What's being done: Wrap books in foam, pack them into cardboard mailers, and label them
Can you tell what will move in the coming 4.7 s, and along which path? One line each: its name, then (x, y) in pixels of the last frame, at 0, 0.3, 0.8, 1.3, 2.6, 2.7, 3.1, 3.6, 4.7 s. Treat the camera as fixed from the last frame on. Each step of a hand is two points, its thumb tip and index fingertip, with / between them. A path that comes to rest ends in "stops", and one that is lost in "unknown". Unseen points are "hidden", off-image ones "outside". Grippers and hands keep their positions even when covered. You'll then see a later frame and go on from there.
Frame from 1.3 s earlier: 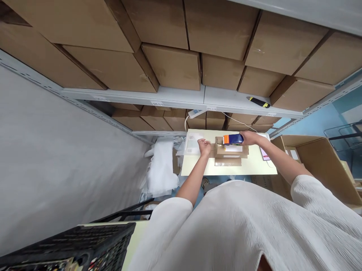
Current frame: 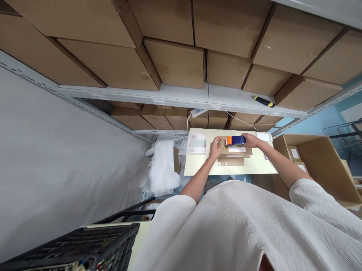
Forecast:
blue and orange tape dispenser: (235, 141) (236, 141) (247, 141) (271, 145) (255, 147) (255, 148) (262, 146) (258, 152) (261, 157)
left hand: (220, 145)/(221, 136) (227, 151)/(226, 136) (225, 151)/(225, 137) (225, 151)/(225, 138) (226, 151)/(226, 139) (226, 151)/(226, 139) (225, 151)/(226, 139) (225, 151)/(226, 140) (225, 143)/(218, 134)
right hand: (241, 146)/(241, 141) (242, 146)/(241, 141) (252, 148)/(250, 142) (276, 151)/(274, 146) (256, 153)/(255, 146) (255, 154)/(255, 147) (259, 149)/(264, 149) (257, 156)/(258, 156) (245, 143)/(249, 137)

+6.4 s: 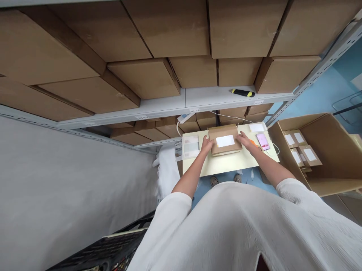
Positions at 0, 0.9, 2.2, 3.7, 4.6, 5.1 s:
foam-wrapped book: (191, 146) (191, 146) (191, 146) (192, 146) (184, 127) (223, 132)
left hand: (213, 139)/(206, 134) (202, 138)/(200, 135) (210, 147)/(208, 138) (189, 151)/(185, 148) (178, 137)/(174, 132) (215, 133)/(216, 129)

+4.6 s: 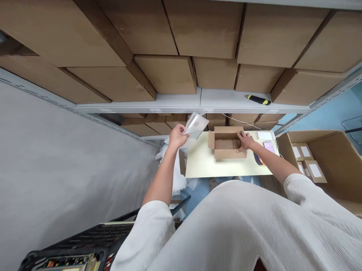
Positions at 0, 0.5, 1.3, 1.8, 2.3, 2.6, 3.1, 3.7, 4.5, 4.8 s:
blue and orange tape dispenser: (259, 159) (259, 159) (259, 159) (259, 159) (259, 159) (259, 159) (259, 159) (259, 153) (256, 143) (242, 133)
foam-wrapped book: (196, 126) (235, 136) (231, 143) (231, 143) (231, 143) (231, 143) (231, 143) hidden hidden hidden
left hand: (188, 135)/(185, 130) (225, 136)/(226, 133) (213, 134)/(216, 130) (218, 146)/(213, 136) (221, 147)/(217, 136) (219, 144)/(215, 133) (220, 145)/(223, 136) (221, 149)/(225, 141) stops
right hand: (236, 153)/(236, 132) (241, 151)/(245, 133) (245, 143)/(250, 131) (249, 136)/(249, 130) (244, 138)/(243, 133) (242, 134)/(245, 125) (242, 138)/(241, 136) (255, 155)/(258, 156) (260, 146)/(258, 146) (249, 132)/(247, 134)

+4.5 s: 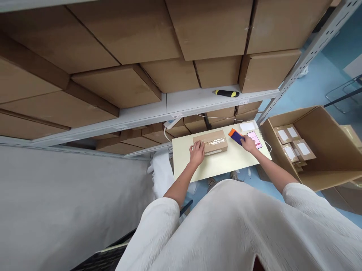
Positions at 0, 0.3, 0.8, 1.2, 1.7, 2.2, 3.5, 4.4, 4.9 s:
blue and orange tape dispenser: (236, 137) (217, 131) (205, 136) (216, 135) (217, 136) (217, 135) (211, 136) (213, 136) (214, 135)
left hand: (202, 150)/(205, 142) (201, 150)/(205, 142) (202, 150)/(205, 142) (201, 150)/(204, 143) (207, 136)/(204, 134) (210, 136)/(204, 134) (193, 138)/(185, 135) (189, 146)/(183, 145) (198, 146)/(193, 144)
right hand: (241, 139)/(241, 138) (225, 128)/(224, 130) (210, 140)/(213, 134) (224, 141)/(221, 135) (224, 142)/(222, 135) (225, 142)/(223, 135) (220, 141)/(218, 135) (225, 139)/(222, 133) (223, 139)/(222, 133)

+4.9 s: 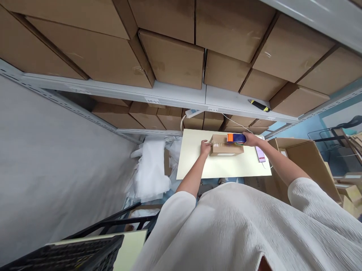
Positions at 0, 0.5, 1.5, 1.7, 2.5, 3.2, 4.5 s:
blue and orange tape dispenser: (236, 139) (236, 139) (256, 143) (254, 144) (244, 144) (245, 146) (233, 102)
left hand: (212, 144)/(207, 141) (215, 144)/(216, 135) (217, 150)/(218, 137) (217, 150)/(218, 137) (217, 151)/(218, 137) (217, 150)/(219, 136) (218, 150)/(220, 139)
right hand: (241, 145)/(242, 139) (240, 145)/(241, 139) (262, 149)/(261, 144) (260, 149)/(259, 145) (249, 148)/(247, 142) (246, 153)/(247, 146) (239, 105)/(237, 99)

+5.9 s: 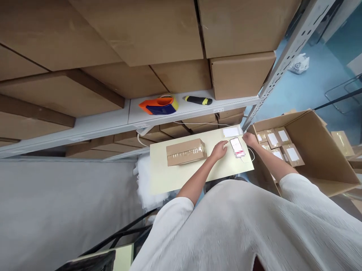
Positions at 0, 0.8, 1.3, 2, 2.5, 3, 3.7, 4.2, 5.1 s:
white shipping label: (231, 132) (231, 132) (234, 129) (233, 129) (233, 129) (233, 130) (220, 131) (214, 136) (190, 144)
white label backing paper: hidden hidden hidden hidden hidden hidden (235, 130) (230, 131) (220, 143)
left hand: (226, 147)/(229, 142) (225, 143)/(227, 140) (233, 134)/(233, 128) (231, 134)/(230, 128) (232, 135)/(231, 129) (231, 135)/(231, 129) (214, 135)/(212, 130) (209, 135)/(205, 130) (175, 150)/(173, 146)
right hand: (244, 138)/(243, 137) (241, 133)/(240, 132) (236, 130)/(239, 128) (233, 131)/(235, 129) (233, 132)/(236, 130) (234, 133)/(236, 132) (239, 138)/(238, 134) (230, 140)/(229, 134) (192, 150)/(195, 146)

